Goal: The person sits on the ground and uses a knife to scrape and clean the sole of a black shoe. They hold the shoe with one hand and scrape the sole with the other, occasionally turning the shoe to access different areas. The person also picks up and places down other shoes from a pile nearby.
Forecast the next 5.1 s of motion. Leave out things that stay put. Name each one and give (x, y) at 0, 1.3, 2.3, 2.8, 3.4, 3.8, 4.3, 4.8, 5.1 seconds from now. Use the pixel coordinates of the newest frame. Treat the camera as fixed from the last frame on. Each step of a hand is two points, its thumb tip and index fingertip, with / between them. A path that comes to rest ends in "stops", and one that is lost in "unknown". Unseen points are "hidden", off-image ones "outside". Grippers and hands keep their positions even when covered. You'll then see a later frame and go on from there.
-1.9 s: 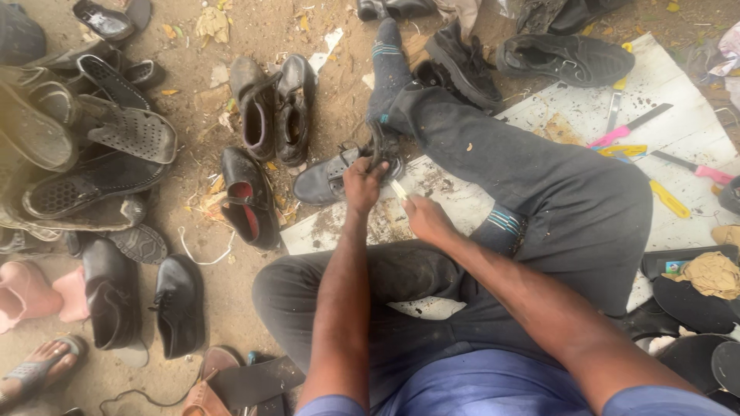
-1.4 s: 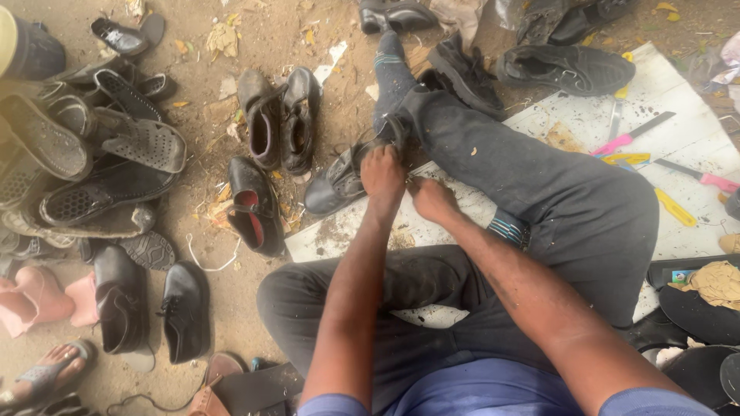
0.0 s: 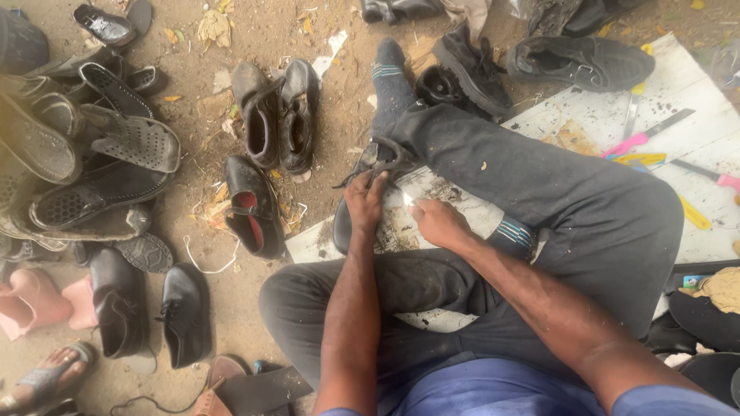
knife with yellow handle: (408, 200) (422, 229) (412, 266) (403, 255) (415, 205) (435, 220) (433, 218) (422, 219) (420, 209)
black lace-up shoe: (364, 194) (383, 183) (378, 199) (379, 202) (373, 206) (368, 203) stops
worn grey insole: hidden hidden hidden hidden (389, 188) (392, 188) (363, 175) outside hidden
left hand: (383, 174)/(384, 173) (396, 189)/(360, 176) (373, 187)/(368, 189) (360, 193)/(371, 197) (362, 186)/(366, 186) (385, 170)/(370, 171) (333, 171)/(341, 178) (700, 204)/(709, 166) (494, 150)/(494, 137)
right hand: (410, 203)/(417, 210) (419, 231)/(426, 235) (412, 279)/(418, 286) (392, 258)/(392, 264) (413, 215)/(421, 207) (433, 226)/(437, 220) (434, 225)/(440, 224) (432, 232)/(434, 232) (432, 231)/(439, 231)

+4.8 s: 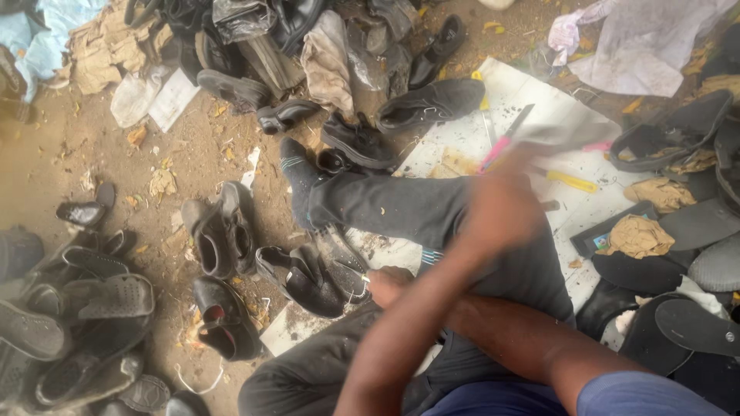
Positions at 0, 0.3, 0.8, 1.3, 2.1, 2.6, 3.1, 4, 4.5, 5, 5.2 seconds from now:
knife with yellow handle: (363, 277) (358, 269) (349, 254) (341, 264) (365, 300) (372, 309) (350, 291) (361, 324) (365, 282) (368, 243) (365, 233)
black lace-up shoe: (301, 281) (301, 281) (300, 283) (286, 289) (296, 292) (287, 301) (284, 296) (251, 309) (331, 225) hidden hidden
black stitched rubber sole: (345, 261) (345, 261) (345, 261) (345, 261) (345, 261) (345, 261) (345, 261) (345, 261) (345, 261) (343, 251) (353, 246)
left hand: (532, 207)/(530, 175) (392, 204)/(387, 195) (315, 249)/(304, 245) (301, 245)/(301, 250) (290, 250)/(290, 253) (267, 265)/(264, 265) (260, 265)/(259, 266) (225, 284)/(230, 284) (348, 214)/(339, 210) (340, 257)/(326, 257) (343, 261)/(340, 272)
right hand: (374, 286)/(377, 286) (376, 285)/(384, 283) (351, 261)/(344, 244) (343, 268)/(338, 255) (372, 305)/(369, 300) (389, 314)/(380, 304) (368, 301)/(368, 292) (368, 318)/(364, 314) (383, 296)/(371, 281) (379, 259)/(377, 240) (373, 249)/(371, 230)

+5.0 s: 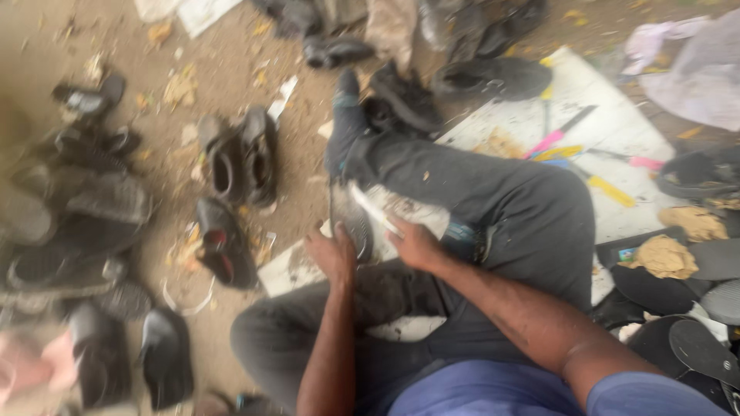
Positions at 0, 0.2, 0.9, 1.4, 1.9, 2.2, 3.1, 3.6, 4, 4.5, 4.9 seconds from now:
knife with yellow handle: (377, 215) (376, 204) (376, 187) (355, 207) (355, 204) (355, 214) (315, 216) (336, 230) (335, 245) (328, 246) (333, 270)
black stitched rubber sole: (350, 220) (357, 216) (301, 242) outside outside outside hidden hidden hidden hidden hidden
dusty black strap shoe: (259, 155) (259, 155) (259, 155) (247, 149) (296, 201) (301, 207) (308, 221) (307, 219) (308, 218) (314, 218) (314, 217)
left hand: (347, 225)/(331, 223) (344, 229)/(339, 239) (272, 257)/(273, 262) (252, 169)/(248, 175) (289, 220)/(287, 215) (317, 214)/(306, 216) (312, 222)/(308, 223) (307, 223)/(304, 223) (307, 223)/(304, 223) (305, 223)/(303, 222) (305, 230)/(300, 224)
right hand: (387, 234)/(387, 214) (381, 222)/(382, 203) (380, 212)/(381, 190) (365, 229)/(367, 209) (364, 225)/(362, 206) (365, 235)/(363, 214) (335, 241)/(330, 219) (347, 240)/(345, 236) (337, 247)/(335, 246) (330, 254)/(332, 256) (341, 283)/(344, 282)

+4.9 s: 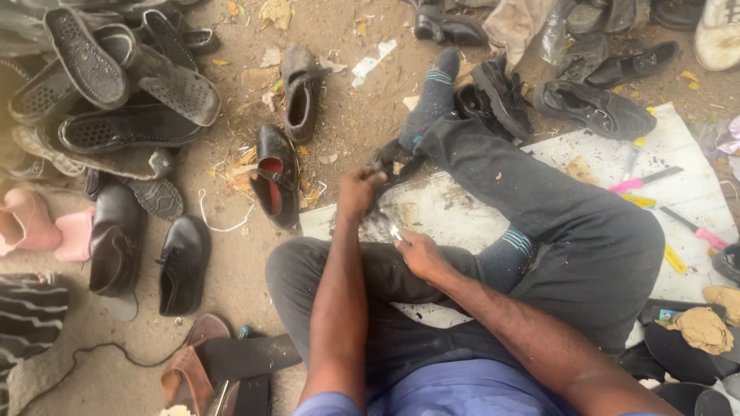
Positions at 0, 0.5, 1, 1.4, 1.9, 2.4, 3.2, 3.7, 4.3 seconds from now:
knife with yellow handle: (393, 231) (421, 217) (424, 235) (424, 261) (444, 205) (444, 243) (439, 255) (423, 242) (438, 247)
dusty black strap shoe: (385, 176) (403, 186) (413, 186) (434, 189) (435, 190) (435, 193) (440, 191) (434, 191) (437, 183)
left hand: (380, 184)/(376, 176) (409, 200)/(404, 204) (408, 196)/(409, 202) (411, 191)/(419, 192) (414, 191)/(422, 193) (422, 194)/(426, 198) (409, 188)/(422, 189) (400, 187)/(411, 186) (433, 220)/(427, 219)
right hand: (398, 245)/(398, 246) (423, 225)/(422, 220) (424, 239)/(422, 228) (427, 280)/(427, 265) (445, 219)/(448, 223) (443, 252)/(444, 248) (433, 266)/(435, 269) (416, 250)/(409, 254) (444, 265)/(439, 270)

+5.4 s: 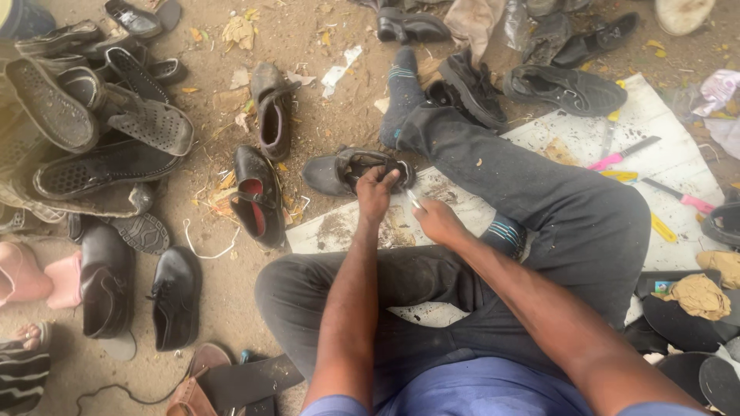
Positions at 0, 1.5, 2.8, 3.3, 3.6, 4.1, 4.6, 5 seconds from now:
knife with yellow handle: (414, 201) (385, 185) (381, 196) (367, 186) (366, 221) (389, 215) (416, 209) (416, 203)
dusty black strap shoe: (353, 172) (333, 173) (339, 163) (338, 161) (332, 158) (339, 166) (365, 199) (366, 188)
left hand: (396, 172)/(395, 171) (350, 159)/(352, 159) (364, 171)/(364, 165) (356, 164)/(355, 159) (342, 162)/(338, 153) (341, 183)/(350, 155) (391, 188)/(378, 167) (387, 198)/(378, 167)
right hand: (414, 209)/(419, 214) (396, 204)/(397, 198) (378, 205)/(381, 204) (367, 200)/(371, 200) (369, 231)/(374, 229) (396, 234)/(398, 233) (417, 229)/(418, 232) (420, 215)/(422, 216)

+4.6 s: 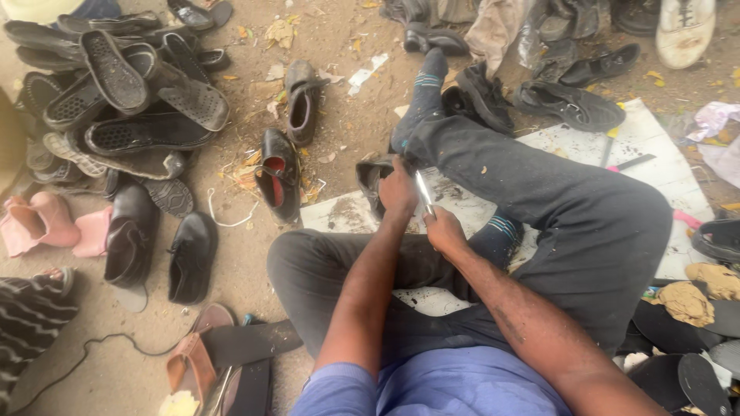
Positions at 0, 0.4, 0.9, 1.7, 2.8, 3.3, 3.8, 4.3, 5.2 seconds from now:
knife with yellow handle: (425, 195) (426, 193) (425, 201) (414, 225) (426, 200) (389, 174) (399, 187) (401, 188) (450, 194)
dusty black strap shoe: (379, 183) (381, 172) (384, 171) (398, 178) (369, 163) (372, 167) (384, 169) (383, 176) (340, 184)
left hand: (404, 175)/(395, 155) (400, 183)/(395, 154) (401, 179)/(396, 152) (402, 172)/(392, 148) (360, 169)/(353, 131) (377, 176)/(361, 162) (383, 180)/(371, 168) (379, 179)/(369, 165) (340, 170)/(324, 166)
right hand: (424, 213)/(425, 218) (428, 203)/(430, 205) (430, 207)/(433, 214) (412, 232)/(411, 234) (430, 220)/(427, 218) (399, 187)/(397, 179) (401, 196)/(396, 182) (408, 200)/(401, 192) (458, 210)/(453, 190)

